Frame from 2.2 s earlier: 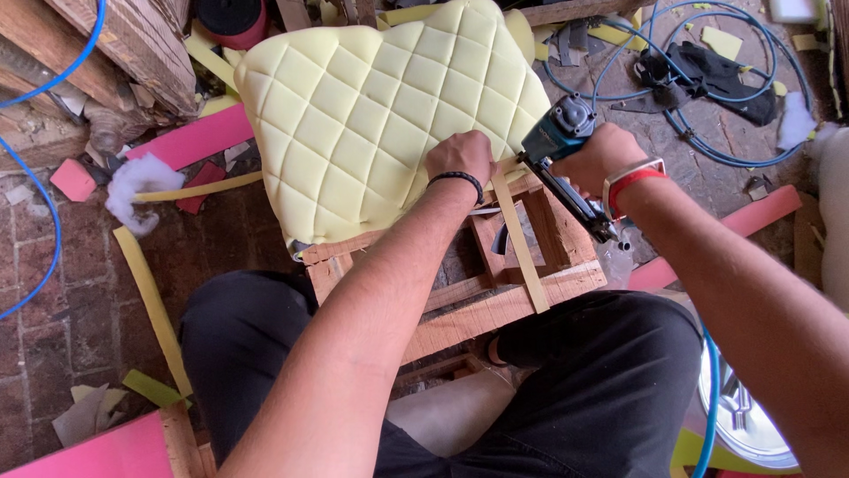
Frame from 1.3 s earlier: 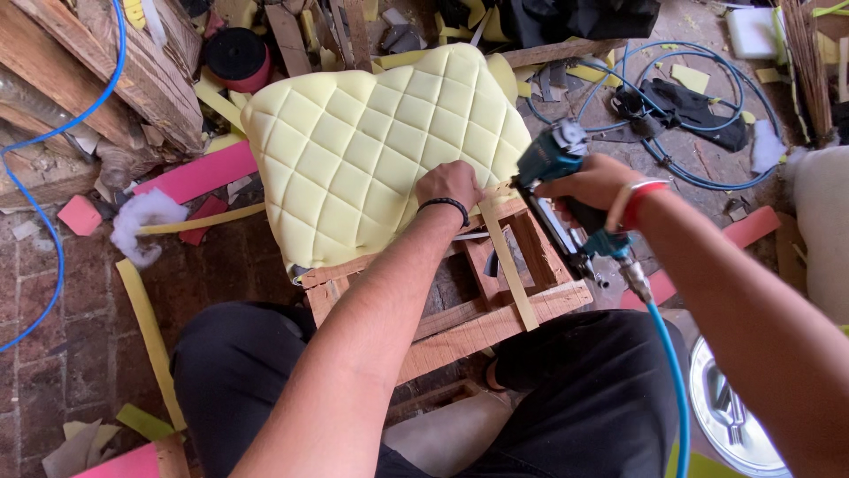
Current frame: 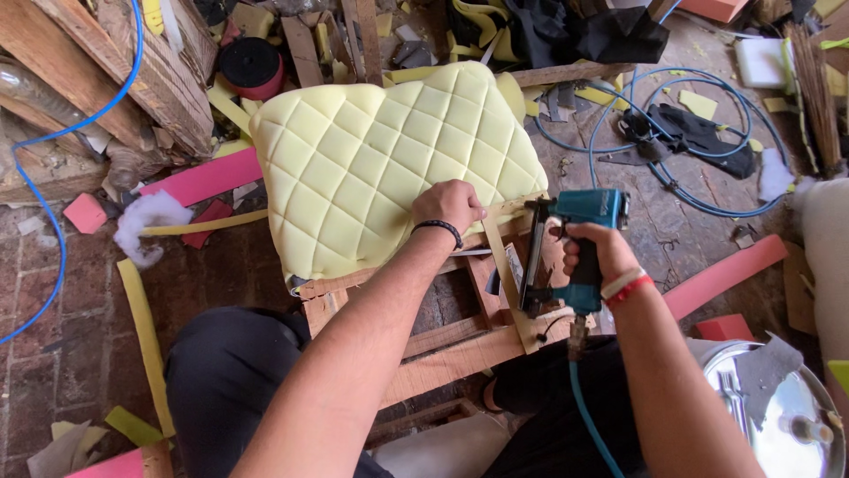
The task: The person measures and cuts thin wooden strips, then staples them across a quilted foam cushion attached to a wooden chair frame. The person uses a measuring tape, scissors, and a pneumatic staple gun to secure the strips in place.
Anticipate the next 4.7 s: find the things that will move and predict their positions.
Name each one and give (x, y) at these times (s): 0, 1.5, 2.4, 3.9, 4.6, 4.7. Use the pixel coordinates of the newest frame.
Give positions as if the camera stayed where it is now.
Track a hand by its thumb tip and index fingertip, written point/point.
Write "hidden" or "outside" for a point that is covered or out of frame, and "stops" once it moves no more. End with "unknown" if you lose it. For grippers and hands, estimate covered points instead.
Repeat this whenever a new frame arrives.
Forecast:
blue pneumatic staple gun: (578, 232) (586, 231) (575, 229) (613, 220) (570, 227) (574, 219)
long thin tan strip: (508, 281) (500, 287) (549, 270) stops
left hand: (484, 213)/(473, 214) (489, 209)/(477, 209) (440, 222)/(441, 214) (549, 308)/(537, 281) (498, 236)/(531, 235) (499, 229)/(533, 230)
right hand: (568, 226)/(561, 231) (575, 229)/(566, 234) (573, 226)/(547, 216) (627, 223)/(603, 219) (576, 231)/(541, 231) (580, 226)/(542, 223)

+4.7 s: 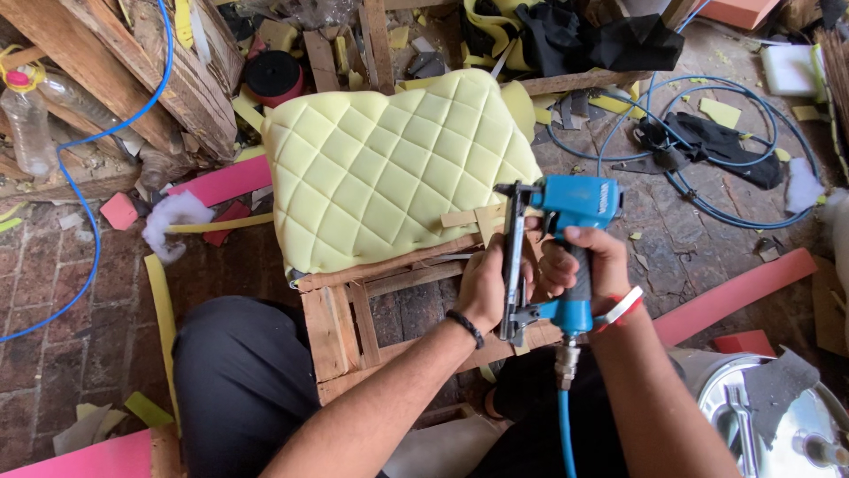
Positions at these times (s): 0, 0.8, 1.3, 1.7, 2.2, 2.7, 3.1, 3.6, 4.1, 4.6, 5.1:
blue pneumatic staple gun: (568, 223) (480, 150) (468, 157) (468, 157) (468, 157) (468, 157) (468, 157) (523, 157) (539, 212) (537, 215) (522, 214)
long thin tan strip: (486, 228) (486, 228) (486, 228) (469, 274) (459, 298) (452, 320) (459, 308) (442, 297) (439, 293) stops
left hand: (496, 233)/(531, 234) (427, 234)/(430, 232) (441, 226)/(440, 223) (455, 223)/(455, 219) (453, 225)/(447, 219) (453, 224)/(447, 223) (454, 228)/(447, 223) (459, 233)/(450, 228) stops
right hand: (574, 230)/(537, 227) (491, 189)/(491, 141) (487, 260)/(493, 241) (482, 294)/(493, 262) (455, 305)/(467, 264) (492, 357)/(475, 314) (480, 237)/(489, 202) (514, 185)/(529, 174) (536, 234)/(554, 246) (539, 241)/(552, 249) (531, 240)/(545, 249)

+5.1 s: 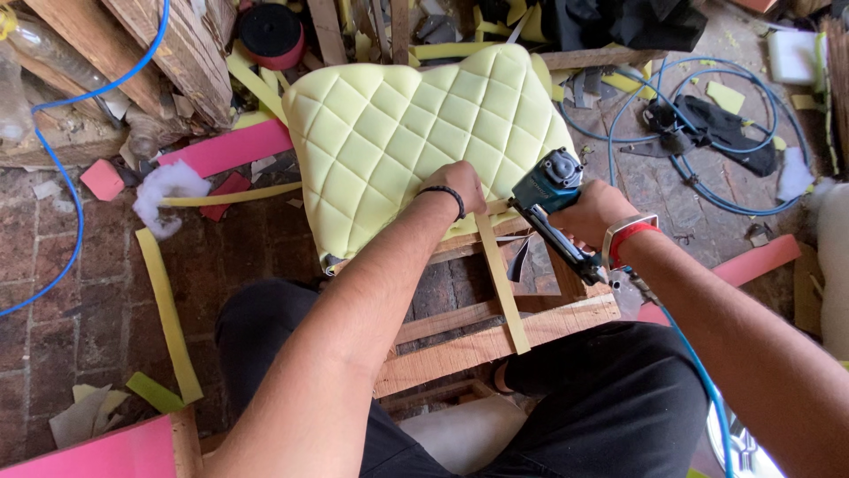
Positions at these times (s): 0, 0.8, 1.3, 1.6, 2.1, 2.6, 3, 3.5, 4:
blue pneumatic staple gun: (552, 197) (542, 193) (538, 190) (532, 191) (533, 194) (537, 192) (576, 198) (576, 190) (589, 186)
long thin tan strip: (501, 280) (502, 277) (501, 274) (504, 287) (435, 280) (445, 279) (464, 252) stops
left hand: (483, 212)/(478, 204) (486, 209)/(481, 203) (478, 203)/(476, 202) (490, 250)/(486, 239) (455, 231)/(444, 230) (460, 228)/(449, 226) (475, 214)/(470, 209) stops
right hand: (556, 222)/(569, 231) (546, 220)/(559, 227) (538, 219)/(548, 224) (535, 220)/(550, 228) (539, 219)/(553, 216) (545, 220)/(555, 222) (580, 225)/(589, 230) (568, 219)/(582, 228) (581, 214)/(590, 225)

